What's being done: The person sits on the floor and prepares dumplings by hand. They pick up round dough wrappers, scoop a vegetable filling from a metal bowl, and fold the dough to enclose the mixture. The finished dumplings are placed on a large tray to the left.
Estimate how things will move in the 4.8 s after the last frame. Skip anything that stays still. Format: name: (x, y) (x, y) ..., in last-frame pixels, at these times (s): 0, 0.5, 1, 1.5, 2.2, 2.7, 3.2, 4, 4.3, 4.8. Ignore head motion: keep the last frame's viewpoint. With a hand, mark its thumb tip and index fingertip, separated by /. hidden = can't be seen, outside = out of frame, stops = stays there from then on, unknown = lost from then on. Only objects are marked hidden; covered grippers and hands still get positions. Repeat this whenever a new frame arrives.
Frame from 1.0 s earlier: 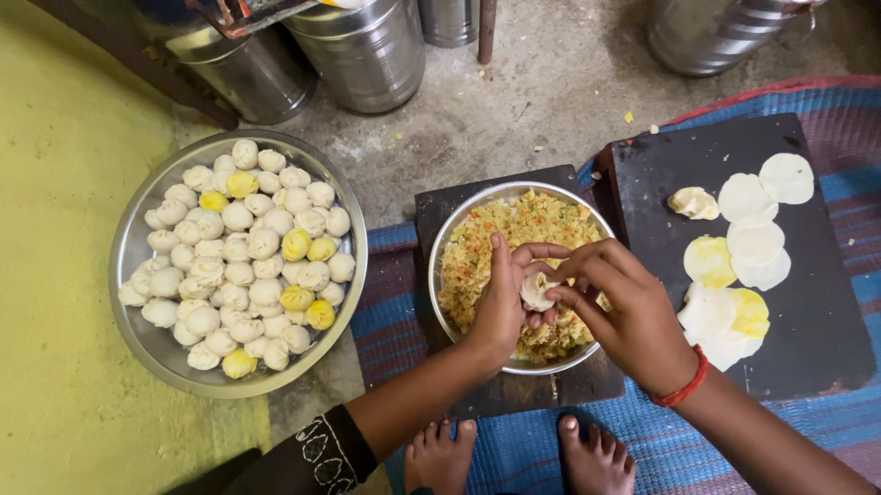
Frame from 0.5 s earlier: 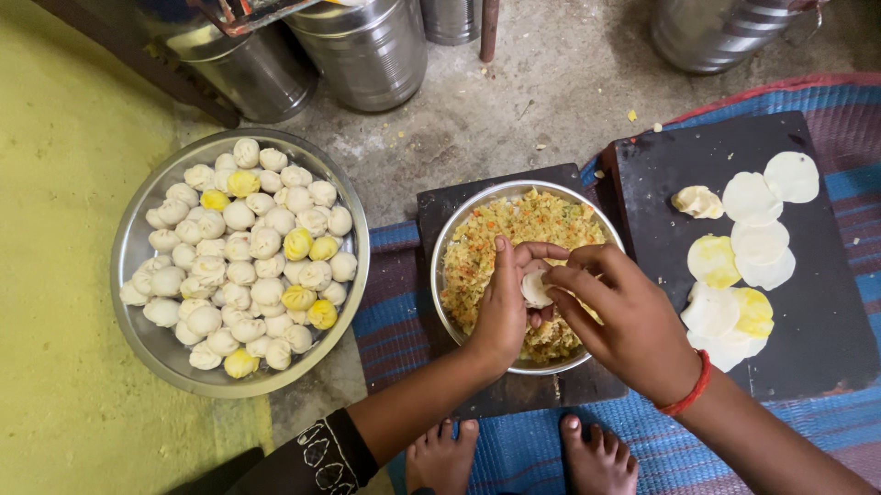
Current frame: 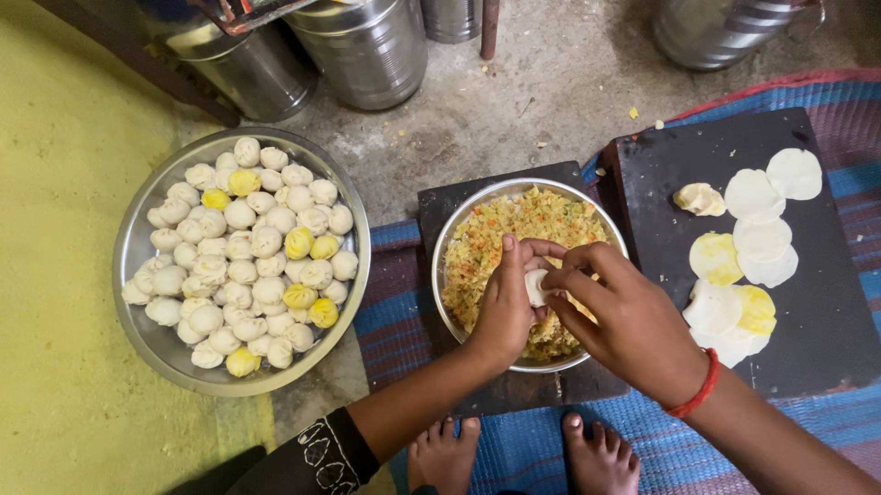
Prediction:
white dumpling: (538, 286) (539, 291) (548, 301) (549, 307) (549, 297) (555, 287) (569, 278) (559, 289) (551, 290) (569, 286)
left hand: (505, 239)/(563, 259) (509, 238)/(565, 263) (519, 239)/(576, 272) (521, 239)/(580, 283) (523, 242)/(573, 273) (542, 246)/(573, 251) (567, 277)/(581, 282) (554, 261)/(561, 307) (546, 257)/(560, 304) (557, 270)/(575, 286)
right hand: (554, 308)/(548, 282) (561, 303)/(562, 285) (569, 303)/(571, 290) (571, 317)/(556, 303) (578, 308)/(558, 299) (581, 291)/(573, 283) (597, 276)/(593, 269) (592, 319)/(571, 291) (583, 316)/(570, 301) (594, 280)/(584, 267)

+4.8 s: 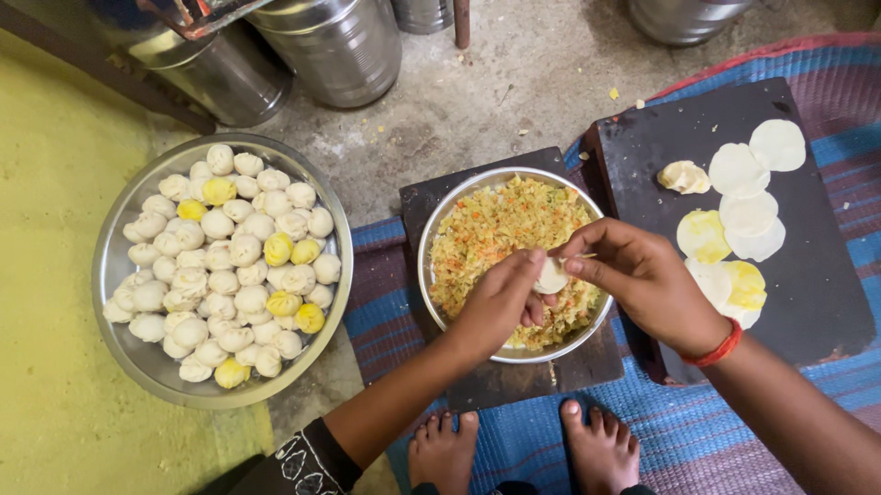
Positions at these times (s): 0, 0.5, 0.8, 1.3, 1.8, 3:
white dumpling: (549, 275) (544, 274) (542, 272) (542, 274) (528, 270) (197, 256)
small dough scrap: hidden (597, 238) hidden hidden hidden (675, 200)
left hand: (536, 260)/(556, 275) (546, 271)/(558, 273) (544, 267)/(556, 275) (543, 270)/(557, 269) (546, 276)/(546, 272) (223, 251)/(190, 242)
right hand: (573, 268)/(563, 256) (610, 243)/(599, 228) (581, 277)/(573, 259) (575, 286)/(561, 271) (654, 209)/(652, 201) (698, 273)/(711, 264)

